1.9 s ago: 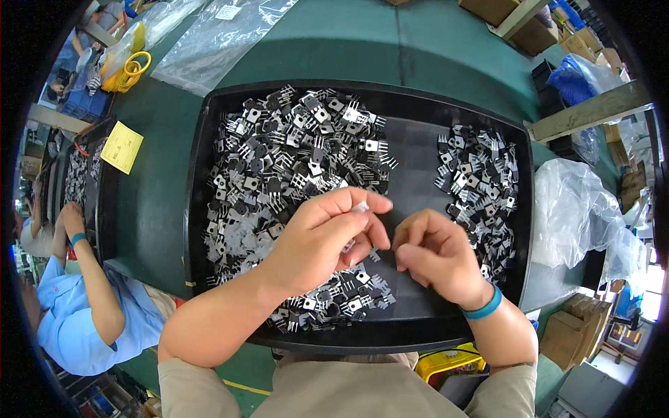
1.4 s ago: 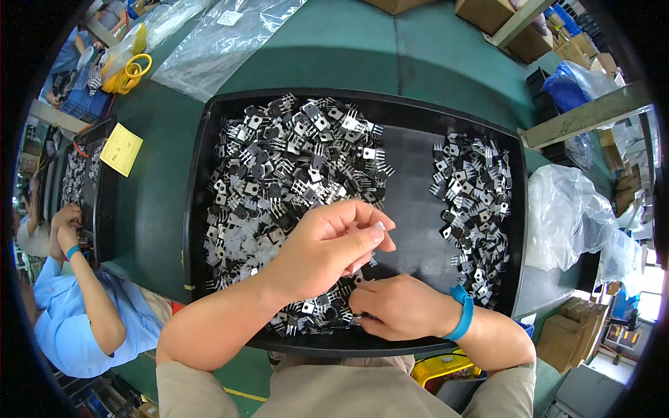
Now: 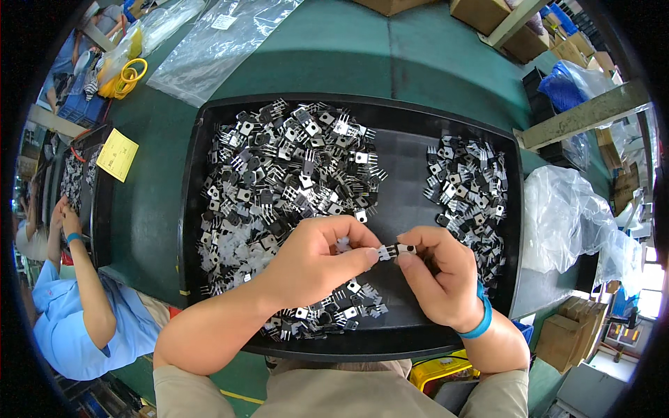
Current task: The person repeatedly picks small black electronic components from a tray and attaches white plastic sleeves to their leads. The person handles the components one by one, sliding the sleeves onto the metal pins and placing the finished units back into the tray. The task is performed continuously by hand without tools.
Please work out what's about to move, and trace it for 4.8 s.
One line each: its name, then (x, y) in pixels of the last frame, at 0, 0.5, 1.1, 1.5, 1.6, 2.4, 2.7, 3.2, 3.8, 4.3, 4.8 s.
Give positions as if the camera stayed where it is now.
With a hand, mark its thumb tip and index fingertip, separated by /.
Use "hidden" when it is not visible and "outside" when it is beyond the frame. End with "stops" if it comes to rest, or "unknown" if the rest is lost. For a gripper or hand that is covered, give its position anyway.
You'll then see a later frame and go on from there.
black three-pin transistor: (405, 250) (390, 258) hidden hidden hidden hidden hidden hidden hidden hidden hidden
handful of white plastic sleeves: (343, 245) (346, 255) (341, 233) (349, 231) (350, 230) (351, 242) (351, 246) (349, 247) (347, 247) (346, 248) (349, 230)
left hand: (374, 258)/(377, 254) (377, 268)/(373, 270) (345, 249)/(367, 221) (346, 246)/(357, 221) (346, 245)/(358, 220) (373, 245)/(386, 233) (381, 257)/(387, 254) (374, 246)/(384, 250) (376, 255)/(380, 252) (375, 256)/(373, 258) (353, 251)/(373, 226)
right hand: (403, 260)/(403, 242) (391, 266)/(388, 249) (386, 271)/(385, 264) (370, 299)/(365, 290) (369, 300)/(369, 289) (389, 258)/(384, 259) (388, 259)/(381, 262) (399, 266)/(408, 252) (396, 268)/(396, 249) (386, 269)/(397, 255) (373, 286)/(372, 279)

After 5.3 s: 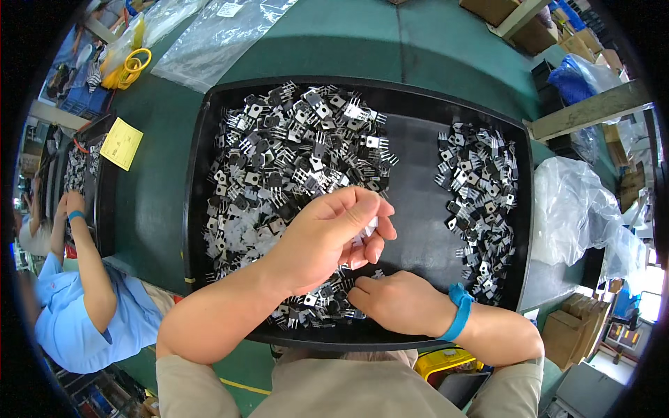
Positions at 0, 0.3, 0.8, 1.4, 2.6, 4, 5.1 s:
black three-pin transistor: hidden (379, 293) (418, 234) (406, 243) hidden hidden hidden
white plastic sleeve: hidden (380, 217) (391, 234) (392, 244) hidden hidden hidden
white plastic sleeve: hidden hidden hidden hidden (366, 220) (390, 238) (394, 251)
left hand: (372, 205)/(389, 214) (377, 218)/(391, 213) (385, 242)/(394, 194) (385, 250)/(398, 208) (375, 230)/(385, 225) (384, 236)/(397, 219) (385, 250)/(385, 252)
right hand: (369, 308)/(367, 302) (379, 297)/(381, 288) (424, 241)/(427, 228) (415, 251)/(408, 236) (398, 257)/(397, 245) (412, 249)/(414, 233) (394, 259)/(398, 241)

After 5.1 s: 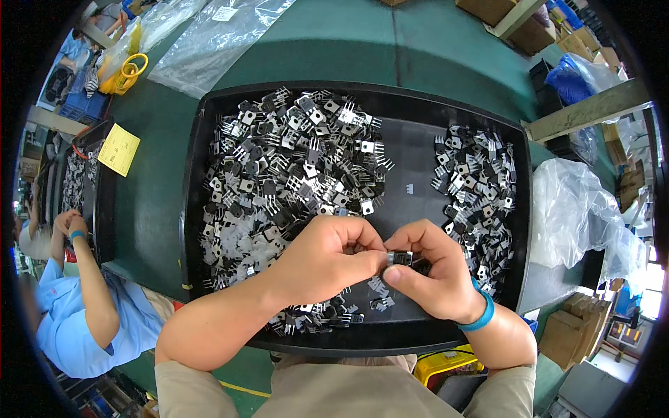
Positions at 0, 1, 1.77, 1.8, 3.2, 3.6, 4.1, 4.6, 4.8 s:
white plastic sleeve: hidden hidden hidden hidden hidden hidden (365, 207) (376, 214) (385, 218)
left hand: (380, 257)/(380, 258) (370, 232)/(384, 224) (373, 230)/(387, 216) (373, 232)/(386, 217) (379, 253)/(385, 251) (379, 259)/(385, 257) (366, 212)/(379, 200) (373, 219)/(382, 215) (373, 219)/(383, 224)
right hand: (389, 266)/(394, 248) (376, 311)/(380, 291) (381, 276)/(385, 269) (385, 279)/(387, 270) (405, 255)/(410, 242) (396, 254)/(402, 238) (366, 320)/(366, 313) (370, 315)/(372, 305) (378, 305)/(379, 291)

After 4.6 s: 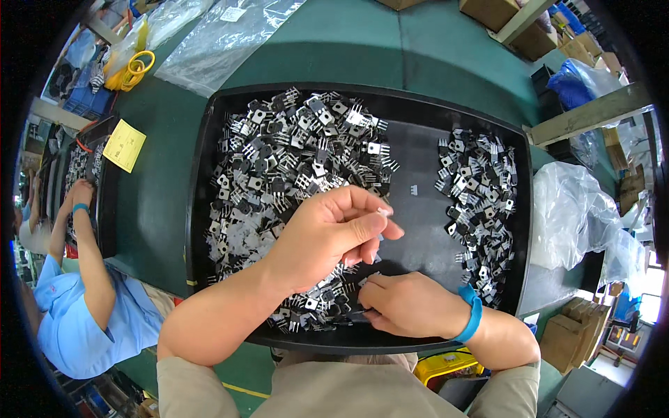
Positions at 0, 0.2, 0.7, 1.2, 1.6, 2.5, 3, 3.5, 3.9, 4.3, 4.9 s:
black three-pin transistor: hidden (375, 295) (410, 250) (407, 250) (402, 248) hidden hidden hidden hidden hidden hidden
white plastic sleeve: (383, 212) (391, 217) (391, 239) (394, 245) (389, 247) hidden hidden hidden hidden hidden hidden
left hand: (380, 217)/(388, 214) (380, 217)/(389, 222) (384, 229)/(391, 237) (387, 242)/(392, 247) (383, 245)/(385, 247) (367, 213)/(376, 220) (360, 208)/(377, 199) (354, 202)/(366, 198) (356, 194)/(367, 195) (356, 184)/(367, 210) (352, 180)/(366, 195)
right hand: (373, 313)/(376, 303) (383, 302)/(384, 288) (412, 259)/(418, 248) (407, 259)/(414, 249) (406, 258)/(407, 249) (516, 187)/(514, 179) (488, 202)/(488, 187) (417, 198)/(426, 195) (419, 213)/(425, 203) (403, 268)/(408, 226) (367, 291)/(361, 264)

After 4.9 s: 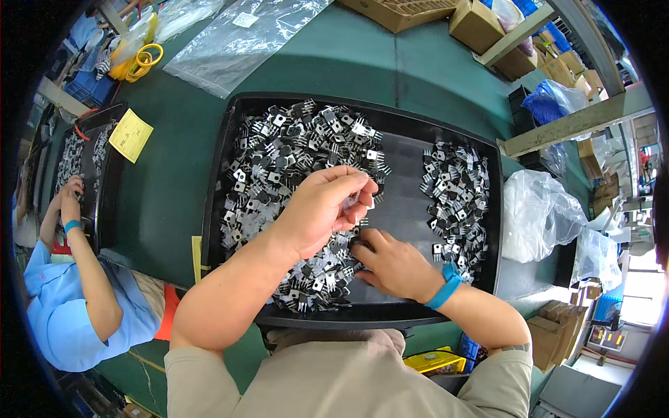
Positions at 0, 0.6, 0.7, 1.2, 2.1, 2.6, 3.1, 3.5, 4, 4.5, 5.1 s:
handful of white plastic sleeves: (350, 201) (352, 210) (352, 212) (354, 220) (367, 248) (355, 220) (366, 251) (350, 218) (354, 222) stops
left hand: (361, 177)/(372, 190) (374, 199)/(380, 211) (375, 201)/(380, 217) (374, 193)/(375, 215) (381, 210)/(387, 240) (370, 193)/(375, 216) (386, 218)/(387, 243) (372, 191)/(376, 210) (363, 187)/(377, 208) (364, 193)/(375, 204) (366, 194)/(375, 208)
right hand: (363, 277)/(358, 252) (379, 264)/(379, 255) (383, 254)/(385, 243) (384, 250)/(383, 229) (383, 258)/(387, 241) (393, 292)/(387, 283) (390, 270)/(390, 259) (380, 298)/(370, 289) (375, 226)/(381, 220) (481, 207)/(477, 196) (490, 331)/(499, 329)

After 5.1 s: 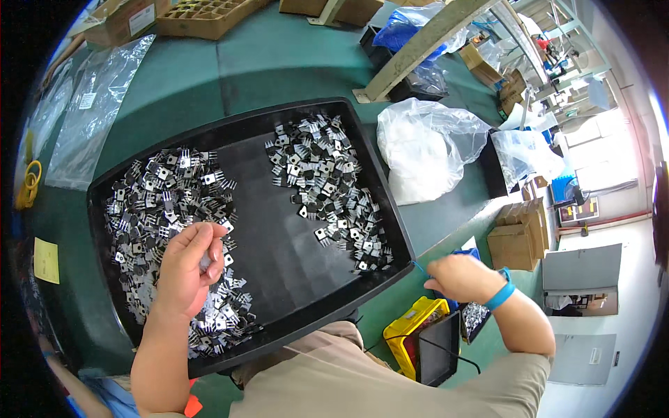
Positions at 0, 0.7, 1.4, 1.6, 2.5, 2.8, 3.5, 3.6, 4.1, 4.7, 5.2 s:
handful of white plastic sleeves: (206, 261) hidden hidden hidden hidden hidden hidden hidden hidden (211, 274) (192, 246)
thin blue cord: (421, 269) (372, 251) (372, 251) (372, 251) (372, 251) (372, 251) (372, 251) (372, 251) (372, 251) hidden hidden
left hand: (205, 226)/(222, 233) (181, 220)/(201, 232) (314, 344)/(315, 337) (289, 330)/(277, 309) (259, 298)/(253, 286) (265, 303)/(257, 297) (262, 307)/(256, 300) (263, 306)/(257, 299) (301, 330)/(298, 320) (206, 238)/(223, 238) (176, 213)/(202, 215)
right hand: (428, 285)/(438, 277) (417, 308)/(420, 307) (424, 203)/(420, 196) (421, 195)/(415, 184) (415, 208)/(409, 208) (421, 212)/(413, 212) (423, 211)/(416, 210) (424, 210)/(417, 209) (443, 263)/(441, 258) (255, 166)/(252, 154) (235, 247)/(219, 224)

